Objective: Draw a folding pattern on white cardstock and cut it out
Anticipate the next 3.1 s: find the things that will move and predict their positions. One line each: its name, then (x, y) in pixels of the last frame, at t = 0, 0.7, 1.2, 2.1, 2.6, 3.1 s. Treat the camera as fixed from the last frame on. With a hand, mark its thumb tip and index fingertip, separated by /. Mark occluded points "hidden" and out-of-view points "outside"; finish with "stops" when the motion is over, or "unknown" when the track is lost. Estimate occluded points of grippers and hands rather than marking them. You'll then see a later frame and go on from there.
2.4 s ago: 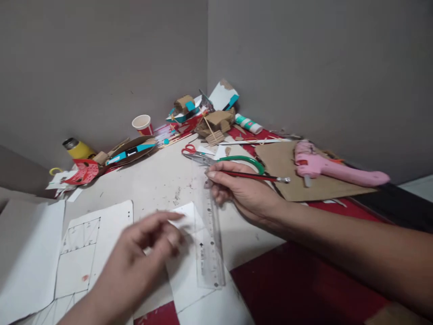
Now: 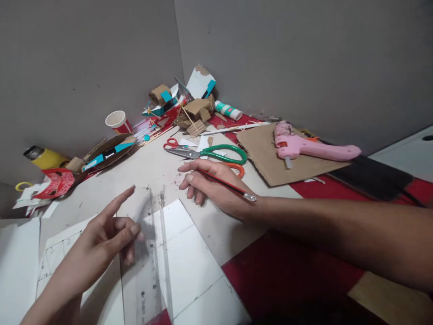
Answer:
clear plastic ruler: (150, 264) (172, 259) (166, 255) (170, 263) (171, 271) (190, 258)
red pencil: (223, 183) (216, 185) (216, 187) (245, 271) (220, 290) (254, 253)
small white cardstock with pencil lines: (186, 271) (186, 271) (186, 271) (201, 272) (202, 282) (209, 237)
left hand: (140, 222)/(132, 190) (169, 227)/(158, 198) (164, 226)/(161, 203) (172, 229)/(177, 204) (172, 228)/(174, 203) (166, 230)/(165, 213)
right hand: (186, 176)/(180, 172) (184, 180)/(177, 176) (183, 182)/(176, 179) (244, 289)/(196, 253) outside/(193, 286) (259, 265)/(238, 259)

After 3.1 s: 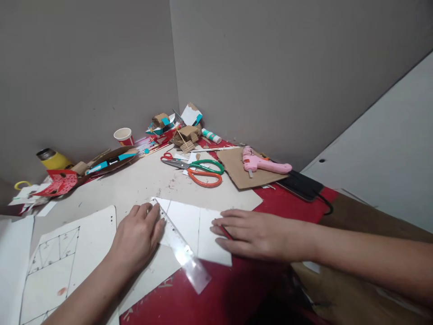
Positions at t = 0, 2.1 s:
clear plastic ruler: (180, 246) (182, 234)
red pencil: (228, 235) (204, 215)
left hand: (162, 221)/(160, 209) (175, 259)/(177, 238)
right hand: (231, 242)/(217, 242) (207, 231)/(193, 229)

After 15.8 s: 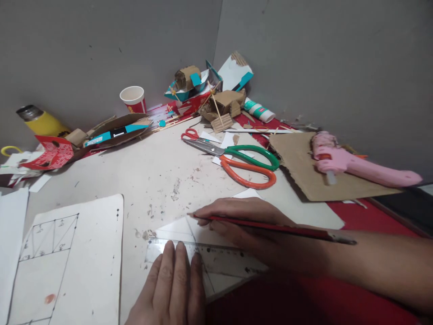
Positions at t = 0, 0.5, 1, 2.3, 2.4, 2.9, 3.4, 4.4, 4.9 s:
clear plastic ruler: hidden (216, 274) (225, 292) (175, 248) (176, 249) (187, 258) (189, 263) (143, 252) (157, 252)
red pencil: (271, 227) (250, 236) (252, 238) (267, 248) (267, 251) (276, 271) (301, 276) (271, 229) (261, 225)
small white cardstock with pencil lines: (213, 246) (226, 250) (234, 260) (247, 311) (264, 317) (246, 299) (270, 303) (221, 267) (221, 266)
right hand: (214, 222)/(195, 220) (216, 226)/(202, 214) (221, 236)/(212, 220) (227, 240)/(236, 246) (228, 245)/(232, 248) (238, 273)/(248, 273) (245, 285)/(255, 284) (227, 217)/(243, 224) (222, 212)/(240, 219)

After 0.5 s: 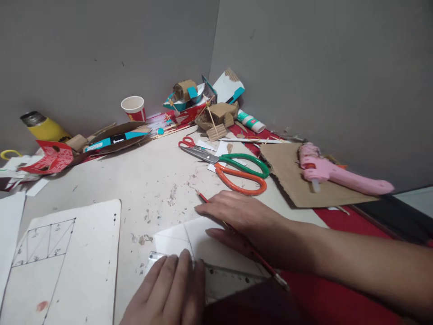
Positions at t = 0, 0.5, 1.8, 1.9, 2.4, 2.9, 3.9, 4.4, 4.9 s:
clear plastic ruler: (210, 279) (218, 297) (170, 251) (171, 252) (182, 261) (183, 265) (140, 255) (153, 256) (154, 252)
red pencil: (242, 240) (244, 242) (257, 252) (257, 255) (266, 274) (287, 278) (261, 233) (252, 230) (251, 228)
small white cardstock with pencil lines: (220, 255) (228, 264) (239, 316) (256, 321) (239, 304) (262, 307) (215, 272) (216, 271) (209, 267)
left hand: (200, 308)/(198, 267) (203, 312)/(194, 302) (161, 256)/(161, 284) (162, 251)/(173, 269) (192, 311)/(173, 294) (172, 284)/(186, 284) (148, 226)/(145, 207) (159, 232)/(150, 204) (157, 227)/(144, 204)
right hand: (210, 230)/(197, 219) (216, 241)/(207, 225) (220, 244)/(229, 251) (221, 249)/(226, 252) (231, 277)/(241, 277) (236, 288)/(246, 288) (220, 222)/(235, 228) (216, 217)/(233, 224) (214, 213)/(230, 220)

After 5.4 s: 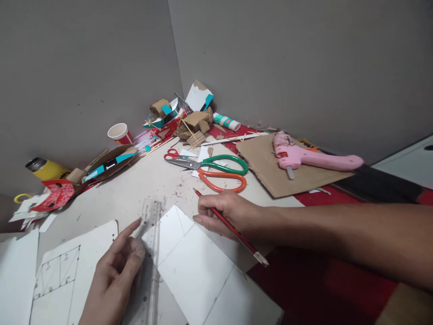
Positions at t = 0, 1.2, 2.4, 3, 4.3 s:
left hand: (147, 241)/(139, 223) (144, 243)/(143, 222) (146, 247)/(148, 226) (146, 246)/(145, 226) (146, 246)/(125, 213)

